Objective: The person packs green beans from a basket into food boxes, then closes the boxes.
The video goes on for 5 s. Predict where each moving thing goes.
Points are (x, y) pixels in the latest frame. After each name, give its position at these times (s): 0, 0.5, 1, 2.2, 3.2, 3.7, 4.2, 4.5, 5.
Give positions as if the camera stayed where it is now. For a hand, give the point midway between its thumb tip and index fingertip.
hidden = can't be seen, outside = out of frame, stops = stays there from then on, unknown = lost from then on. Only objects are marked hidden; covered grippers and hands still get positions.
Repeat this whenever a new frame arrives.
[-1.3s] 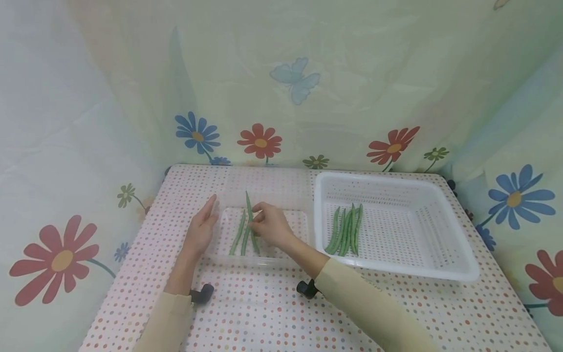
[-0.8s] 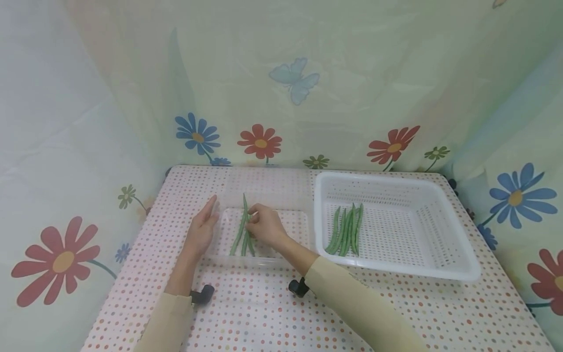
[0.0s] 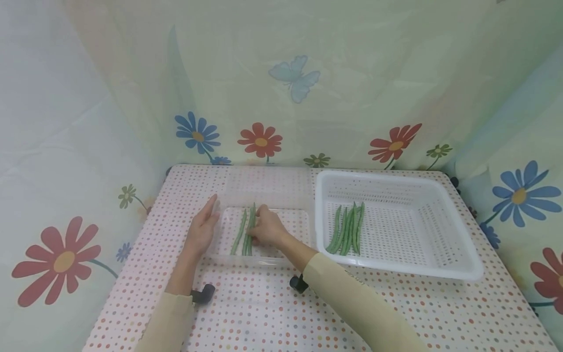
right hand: (263, 223) (262, 227) (259, 228) (251, 197) (264, 192) (273, 187) (292, 184) (302, 181) (321, 176)

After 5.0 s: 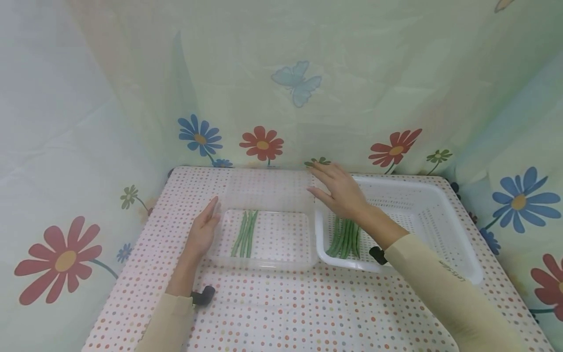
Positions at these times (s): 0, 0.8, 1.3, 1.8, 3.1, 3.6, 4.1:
green bean: (336, 233) (336, 233) (336, 233) (336, 234) (340, 233) (335, 218) (335, 209)
right hand: (322, 179) (344, 218) (350, 235) (350, 240) (357, 231) (350, 221) (346, 212)

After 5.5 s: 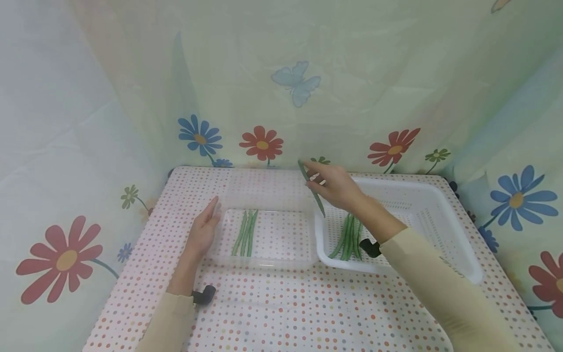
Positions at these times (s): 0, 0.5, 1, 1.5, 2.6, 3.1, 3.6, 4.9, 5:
green bean: (312, 188) (294, 190) (282, 197) (268, 206) (249, 219) (248, 221) (256, 229) (260, 238) (260, 238)
right hand: (316, 174) (298, 172) (282, 180) (270, 188) (253, 202) (259, 205) (266, 212) (255, 212) (254, 212)

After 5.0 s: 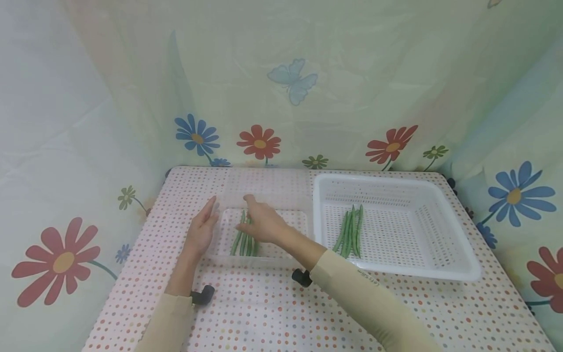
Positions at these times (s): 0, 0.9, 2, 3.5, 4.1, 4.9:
right hand: (252, 211) (261, 199) (273, 192) (321, 181) (330, 184) (342, 211)

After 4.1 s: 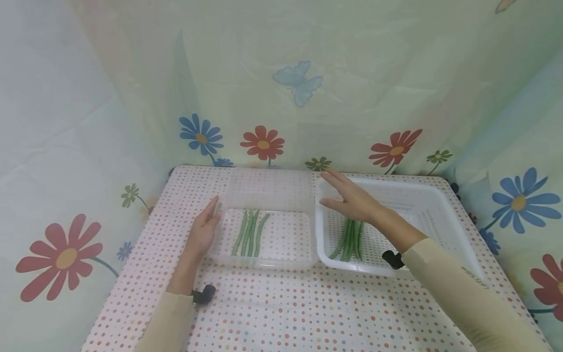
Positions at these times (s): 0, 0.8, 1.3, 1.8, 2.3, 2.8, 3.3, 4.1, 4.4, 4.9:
green bean: (344, 237) (344, 237) (344, 237) (340, 237) (342, 237) (342, 237) (341, 231) (338, 217) (339, 215) (337, 208)
right hand: (333, 186) (344, 214) (349, 231) (353, 243) (354, 245) (356, 244) (355, 235) (350, 220) (350, 218) (348, 211)

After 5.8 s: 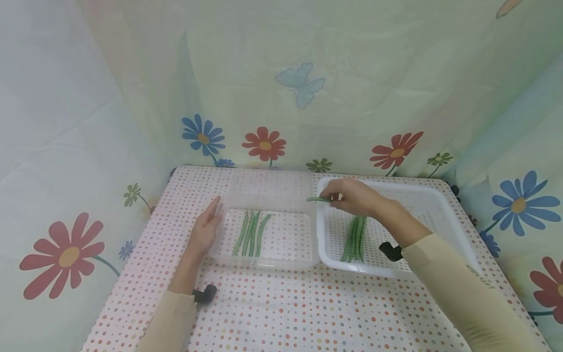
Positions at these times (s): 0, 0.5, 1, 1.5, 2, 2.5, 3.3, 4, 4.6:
green bean: (330, 200) (328, 200) (321, 198) (306, 199) (295, 201) (284, 204) (269, 214) (258, 225) (262, 229)
right hand: (338, 204) (330, 196) (320, 191) (305, 192) (294, 193) (284, 195) (272, 202) (262, 211) (266, 215)

